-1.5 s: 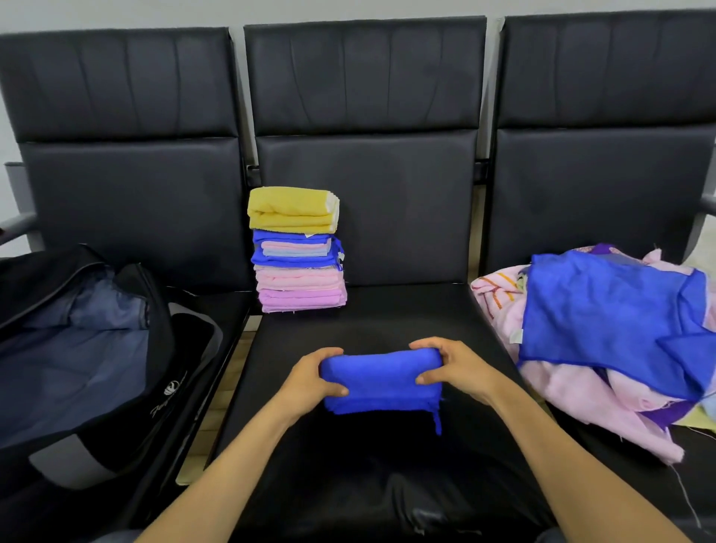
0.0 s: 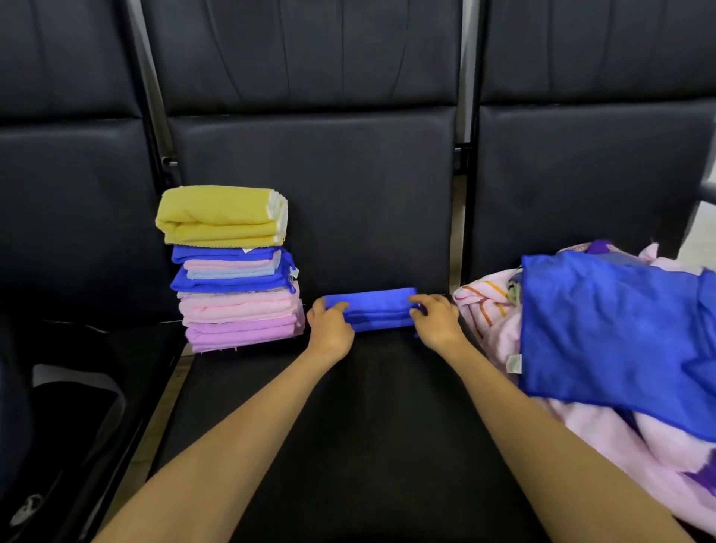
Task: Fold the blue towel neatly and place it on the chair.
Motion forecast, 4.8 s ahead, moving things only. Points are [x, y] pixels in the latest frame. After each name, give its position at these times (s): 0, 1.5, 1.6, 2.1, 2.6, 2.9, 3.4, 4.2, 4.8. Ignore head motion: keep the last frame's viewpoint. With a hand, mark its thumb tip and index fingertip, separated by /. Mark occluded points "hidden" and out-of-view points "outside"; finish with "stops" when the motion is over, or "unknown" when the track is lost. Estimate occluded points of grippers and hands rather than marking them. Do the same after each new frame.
blue towel: [621, 336] [481, 342] [454, 366] [335, 417] [320, 296] [322, 383] [339, 478] [341, 467] [341, 463]
left hand: [343, 322]/[344, 300] [406, 273]/[422, 279] [367, 261]/[379, 265] [92, 284]/[96, 286] outside/[9, 249] [78, 413]/[94, 412] [185, 433]/[196, 440] [233, 463]/[207, 454] [225, 453]/[238, 410]
right hand: [412, 309]/[407, 298] [595, 352]/[590, 350] [578, 345]/[585, 336] [569, 307]/[578, 306] [537, 194]/[518, 195] [493, 358]/[472, 358] [456, 443]/[456, 451] [440, 427]/[438, 415] [420, 467]/[409, 423]

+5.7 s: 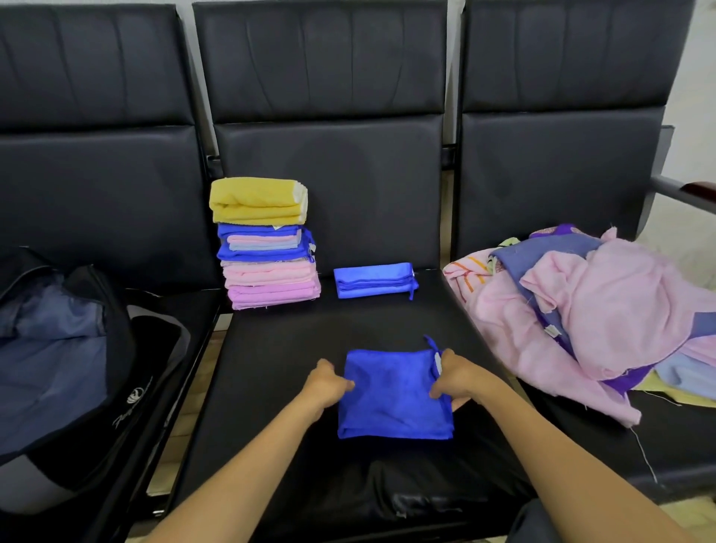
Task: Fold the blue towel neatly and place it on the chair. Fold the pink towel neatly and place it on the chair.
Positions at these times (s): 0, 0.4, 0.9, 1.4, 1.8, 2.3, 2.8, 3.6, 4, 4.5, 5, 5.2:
blue towel: [394, 394] [396, 383] [382, 340] [371, 363] [371, 350] [384, 303] [372, 262] [372, 273] stops
pink towel: [615, 305] [615, 305] [615, 305] [615, 305] [615, 305] [615, 305] [615, 305] [615, 305] [615, 305] [594, 296] [466, 294] [367, 288]
left hand: [351, 383]/[334, 369] [383, 352]/[386, 350] [365, 292]/[366, 294] [337, 373]/[336, 330] [332, 351]/[337, 335] [346, 297]/[337, 285] [336, 274]/[348, 262] [429, 288]/[436, 277] [551, 323]/[563, 309] [568, 282]/[573, 284] [465, 225]/[489, 224] [372, 194]/[385, 197]
right hand: [431, 397]/[435, 370] [437, 369]/[444, 358] [423, 311]/[398, 327] [399, 367]/[396, 334] [404, 349]/[411, 336] [416, 294]/[428, 281] [409, 258]/[401, 254] [455, 276]/[456, 268] [578, 315]/[609, 316] [601, 280]/[591, 294] [507, 254]/[495, 258] [424, 242]/[402, 250]

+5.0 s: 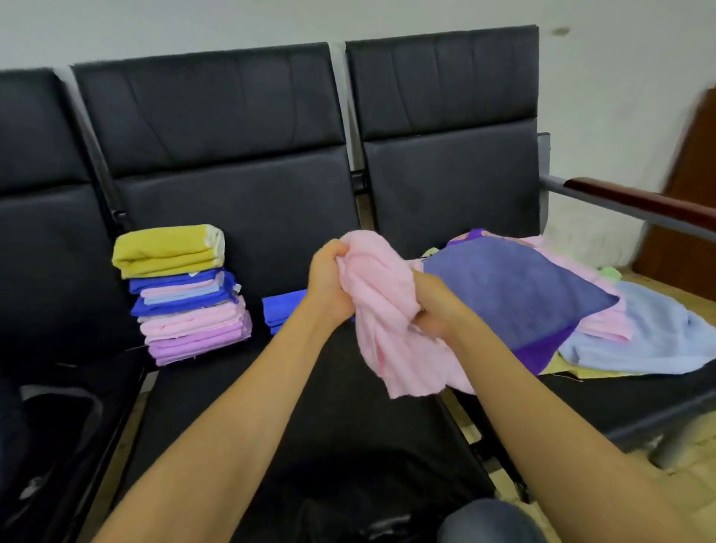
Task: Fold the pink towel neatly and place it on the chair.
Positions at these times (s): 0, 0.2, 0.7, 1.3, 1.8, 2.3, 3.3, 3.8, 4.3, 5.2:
pink towel: [386, 310] [289, 321] [269, 415] [282, 400] [311, 389] [299, 417] [301, 417] [294, 423] [285, 427] [288, 415]
left hand: [352, 251]/[374, 247] [251, 236]/[264, 237] [208, 452]/[224, 428] [234, 465]/[247, 414] [210, 371]/[216, 371] [252, 422]/[250, 406] [247, 397]/[263, 399] [232, 431]/[209, 451] [233, 466]/[226, 448] [205, 411]/[205, 407]
right hand: [402, 270]/[391, 276] [319, 272]/[303, 282] [258, 427]/[265, 423] [265, 380]/[255, 382] [327, 340]/[327, 339] [306, 351]/[298, 362] [242, 444]/[245, 387] [263, 407]/[269, 404] [264, 401]/[264, 405] [260, 444]/[259, 409]

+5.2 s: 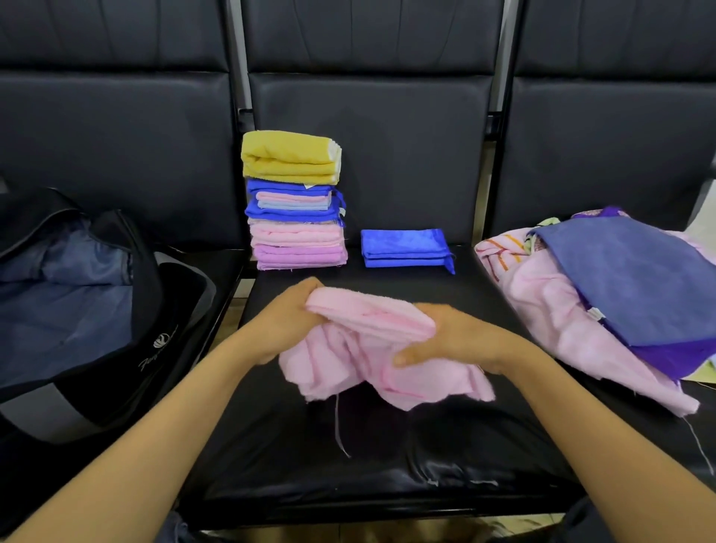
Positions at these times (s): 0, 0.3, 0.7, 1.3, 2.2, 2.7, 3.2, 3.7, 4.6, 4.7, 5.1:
pink towel: [375, 347] [363, 359] [381, 343] [372, 344] [402, 327] [393, 352] [374, 320] [369, 357] stops
left hand: [330, 313]/[331, 309] [361, 361]/[366, 324] [351, 329]/[352, 310] [350, 351]/[343, 345] [363, 315]/[371, 297] [321, 316]/[323, 311] [302, 349]/[310, 326] [324, 360]/[310, 361] [312, 332]/[304, 323] [309, 327]/[305, 326] [290, 321]/[289, 323]
right hand: [388, 357]/[382, 325] [426, 330]/[425, 322] [406, 330]/[393, 299] [440, 299]/[441, 282] [446, 297]/[456, 286] [461, 331]/[461, 308] [450, 346]/[428, 317] [434, 350]/[446, 363] [443, 338]/[438, 322] [449, 326]/[443, 318] [455, 330]/[455, 326]

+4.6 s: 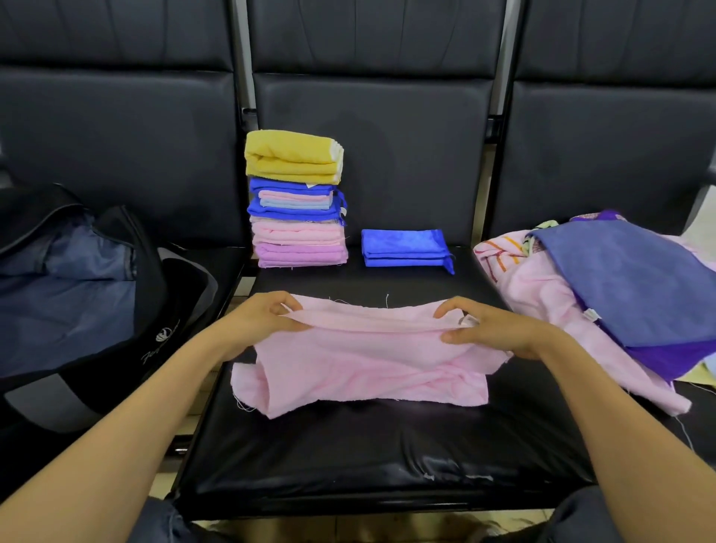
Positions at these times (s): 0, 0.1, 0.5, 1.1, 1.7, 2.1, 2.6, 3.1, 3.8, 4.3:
pink towel: [371, 354] [372, 354] [369, 354] [366, 355] [368, 338] [395, 255] [389, 299] [383, 209] [380, 366] [379, 358]
left hand: [312, 329]/[305, 320] [309, 324]/[305, 322] [290, 318]/[290, 320] [293, 309]/[282, 288] [275, 277]/[266, 284] [232, 134]/[225, 151] [216, 121]/[215, 126] [210, 164]/[218, 184] [280, 306]/[274, 324] [303, 336]/[264, 316]
right hand: [441, 336]/[436, 321] [447, 324]/[441, 317] [453, 329]/[453, 325] [433, 307]/[442, 288] [467, 308]/[470, 300] [572, 152]/[573, 170] [593, 126]/[564, 138] [552, 158]/[535, 160] [486, 325]/[491, 334] [458, 330]/[474, 309]

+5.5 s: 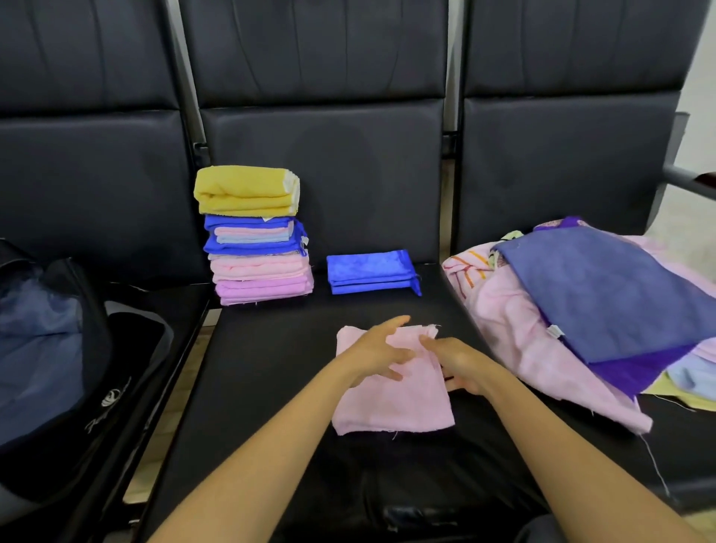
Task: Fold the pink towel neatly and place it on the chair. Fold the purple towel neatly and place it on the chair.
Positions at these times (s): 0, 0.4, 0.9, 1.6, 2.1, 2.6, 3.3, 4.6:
pink towel: [393, 383] [391, 378] [393, 370] [365, 351] [363, 346] [375, 333] [366, 255] [374, 252]
left hand: [413, 355]/[411, 318] [358, 368]/[323, 360] [381, 330]/[376, 328] [340, 326]/[330, 302] [323, 349]/[326, 328] [348, 322]/[337, 319] [342, 265]/[327, 255] [552, 349]/[564, 347]
right hand: [418, 338]/[417, 346] [421, 357]/[427, 329] [412, 340]/[423, 337] [399, 324]/[393, 302] [395, 343]/[395, 323] [407, 321]/[420, 313] [401, 253]/[395, 244] [601, 340]/[593, 342]

